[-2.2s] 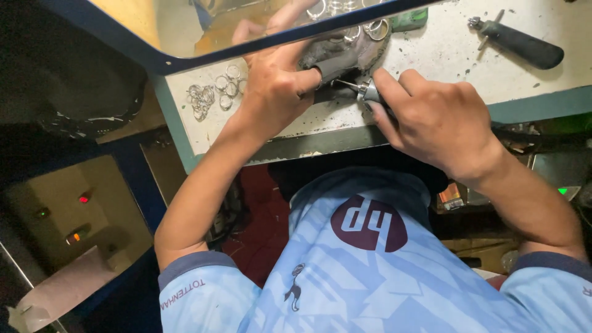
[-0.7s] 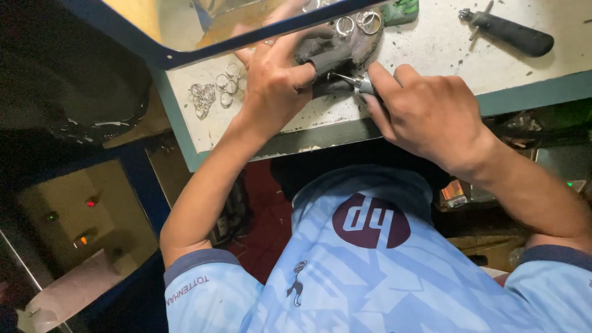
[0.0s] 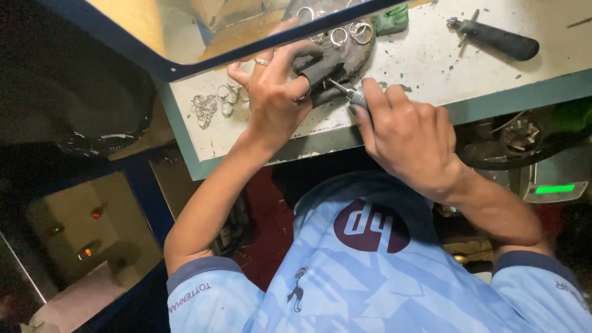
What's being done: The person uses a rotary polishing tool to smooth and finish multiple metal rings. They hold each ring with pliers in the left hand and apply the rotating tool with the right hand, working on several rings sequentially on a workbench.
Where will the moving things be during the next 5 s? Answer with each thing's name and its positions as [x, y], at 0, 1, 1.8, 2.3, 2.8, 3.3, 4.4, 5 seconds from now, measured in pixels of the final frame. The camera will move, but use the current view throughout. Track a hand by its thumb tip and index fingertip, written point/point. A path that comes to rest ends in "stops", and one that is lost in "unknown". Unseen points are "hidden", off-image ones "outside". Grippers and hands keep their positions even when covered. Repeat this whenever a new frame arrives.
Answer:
rotary polishing handpiece: [361, 100] [364, 90] [360, 91] [362, 91] [357, 94] [349, 104] [355, 95] [359, 90]
left hand: [316, 74]/[297, 103] [326, 76]/[303, 97] [335, 81]/[317, 78] [316, 79]/[294, 92] [330, 84]/[287, 96] [326, 79]/[296, 95] [313, 79]/[286, 95] [313, 80]/[312, 79]
right hand: [354, 109]/[370, 85] [365, 102]/[371, 74] [361, 100]/[369, 74] [362, 101]/[373, 77] [358, 104]/[367, 79] [343, 115]/[362, 85] [355, 107]/[365, 82] [361, 101]/[372, 80]

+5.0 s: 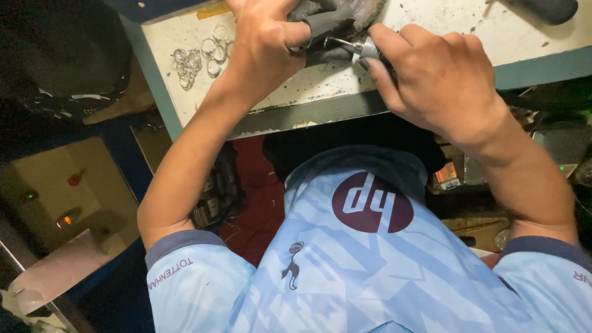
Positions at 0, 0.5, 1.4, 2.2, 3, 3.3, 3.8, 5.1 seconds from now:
rotary polishing handpiece: [370, 50] [375, 51] [408, 54] [455, 44] [453, 42] [458, 44] [461, 42] [472, 41]
silver ring: [327, 43] [328, 41] hidden [326, 33] [329, 29] [345, 35] [342, 35] hidden
left hand: [316, 36]/[316, 32] [342, 37]/[342, 20] [325, 36]/[318, 29] [292, 65]/[270, 83] [298, 44]/[306, 86] [339, 50]/[331, 51] [329, 58]/[325, 38] outside
right hand: [371, 63]/[386, 38] [374, 65]/[377, 30] [401, 69]/[409, 28] [445, 54]/[457, 17] [442, 46]/[446, 11] [444, 49]/[449, 14] [431, 49]/[439, 13] [442, 57]/[463, 21]

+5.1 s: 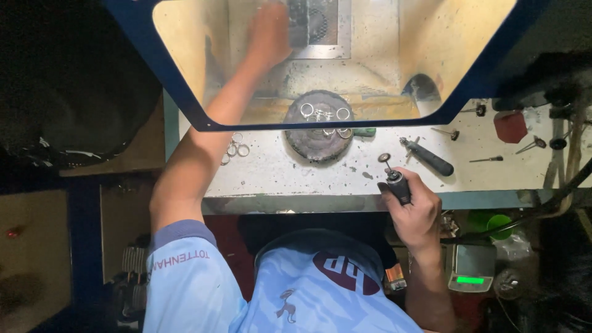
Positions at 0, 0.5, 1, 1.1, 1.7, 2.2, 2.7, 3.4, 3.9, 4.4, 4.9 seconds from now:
rotary polishing handpiece: [398, 184] [397, 185] [396, 186] [396, 187] [389, 189] [365, 183] [356, 182] [359, 178] [358, 174] [347, 169] [344, 150]
silver ring: hidden hidden hidden hidden hidden [320, 170] [322, 172] [325, 172] [325, 174] [320, 166] [318, 155]
right hand: [382, 190]/[393, 172] [381, 187]/[392, 172] [379, 185]/[391, 173] [379, 185]/[391, 174] [379, 180]/[386, 176] [335, 177]/[348, 168] [328, 178]/[341, 169] [330, 178]/[343, 169] [328, 179]/[340, 166] [325, 172]/[328, 161] [323, 158]/[328, 151]

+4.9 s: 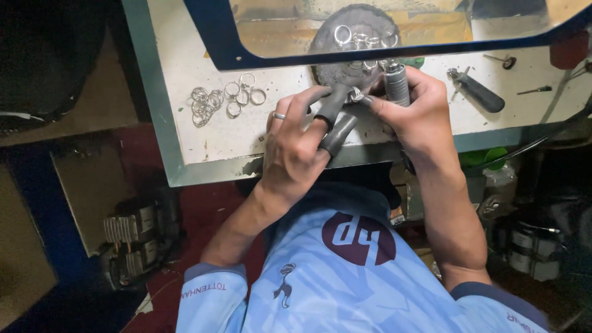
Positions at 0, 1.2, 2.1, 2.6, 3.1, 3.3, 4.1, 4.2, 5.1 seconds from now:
rotary polishing handpiece: [397, 85] [451, 92] [444, 92] [386, 121] stops
left hand: [339, 125]/[323, 133] [329, 118]/[331, 109] [342, 107]/[340, 106] [353, 104]/[341, 102] [343, 99]/[334, 105] [338, 98]/[335, 105] [348, 104]/[341, 105] [347, 102]/[341, 107] [351, 102]/[338, 104]
right hand: [366, 97]/[374, 88] [450, 99]/[453, 75] [439, 98]/[446, 76] [381, 130]/[394, 108] [379, 126]/[390, 105] stops

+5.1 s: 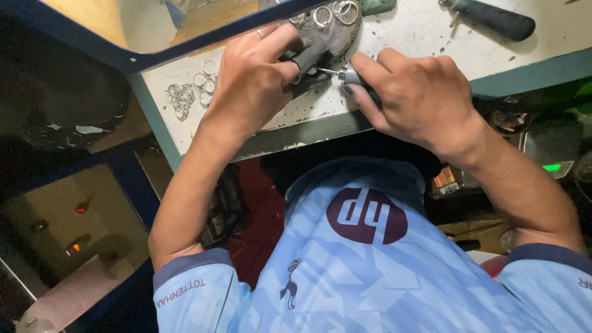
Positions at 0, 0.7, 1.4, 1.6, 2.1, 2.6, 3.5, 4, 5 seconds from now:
left hand: [310, 67]/[290, 73] [301, 67]/[291, 72] [310, 70]/[292, 74] [308, 69]/[290, 75] [307, 71]/[293, 76] [308, 74]/[297, 72] [294, 68]/[289, 74] [297, 66]/[291, 74] [297, 64]/[284, 75]

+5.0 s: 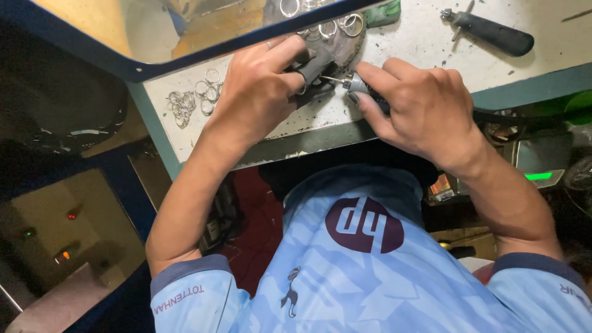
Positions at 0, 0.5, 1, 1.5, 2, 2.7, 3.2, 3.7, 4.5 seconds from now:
rotary polishing handpiece: [359, 85] [359, 87] [361, 89] [357, 88] [358, 88] [356, 87] [420, 96] stops
left hand: [301, 74]/[289, 85] [302, 76]/[292, 83] [296, 76]/[288, 86] [298, 74]/[287, 85] [296, 74]/[290, 85] [282, 75]/[291, 87] [271, 100]/[258, 116] [264, 144]/[226, 144] [178, 118]/[173, 132]
right hand: [358, 96]/[360, 65] [359, 98]/[363, 69] [361, 101]/[363, 70] [358, 100]/[362, 71] [357, 98]/[360, 66] [354, 101]/[360, 71] [411, 102]/[415, 75] [408, 101]/[414, 76] [408, 94]/[410, 67]

